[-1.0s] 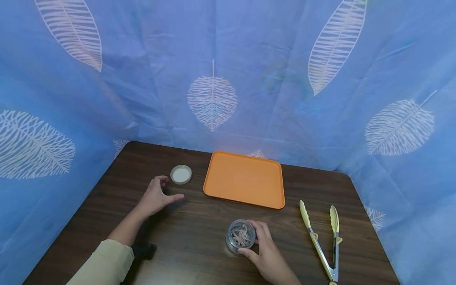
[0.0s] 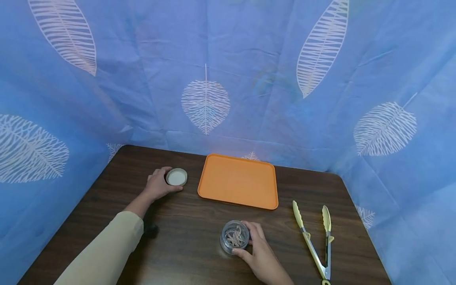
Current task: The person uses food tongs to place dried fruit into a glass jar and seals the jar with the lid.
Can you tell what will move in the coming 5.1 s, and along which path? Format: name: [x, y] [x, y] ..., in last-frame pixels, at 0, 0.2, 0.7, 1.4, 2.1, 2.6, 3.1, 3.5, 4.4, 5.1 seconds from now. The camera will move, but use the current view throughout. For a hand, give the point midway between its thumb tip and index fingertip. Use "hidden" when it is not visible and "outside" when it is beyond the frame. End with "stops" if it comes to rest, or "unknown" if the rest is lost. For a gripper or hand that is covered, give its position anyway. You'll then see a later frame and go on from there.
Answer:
round cream jar lid: [177, 177] [176, 177] [176, 177] [179, 190] [193, 212] [196, 222] [208, 231] [217, 236] [224, 237] [226, 241]
glass jar with dried fruit: [234, 237] [234, 238] [234, 238] [234, 238] [235, 238] [235, 239] [236, 239] [235, 242] [239, 243] [241, 246]
left hand: [182, 177] [182, 178] [181, 178] [184, 190] [198, 213] [202, 223] [214, 232] [225, 232] [233, 233] [234, 239]

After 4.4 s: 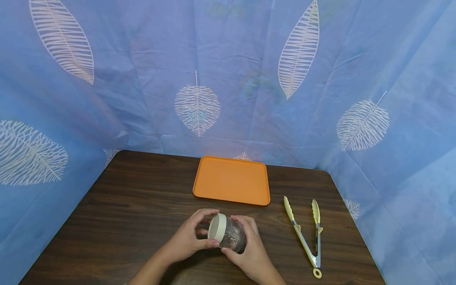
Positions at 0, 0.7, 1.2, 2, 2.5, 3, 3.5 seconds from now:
round cream jar lid: [217, 229] [219, 233] [221, 235] [216, 235] [217, 240] [219, 243] [220, 237]
glass jar with dried fruit: [232, 235] [233, 237] [235, 238] [232, 241] [233, 244] [235, 247] [232, 245]
left hand: [225, 226] [227, 231] [228, 239] [221, 228] [228, 240] stops
right hand: [232, 233] [229, 234] [232, 234] [227, 238] [230, 240] stops

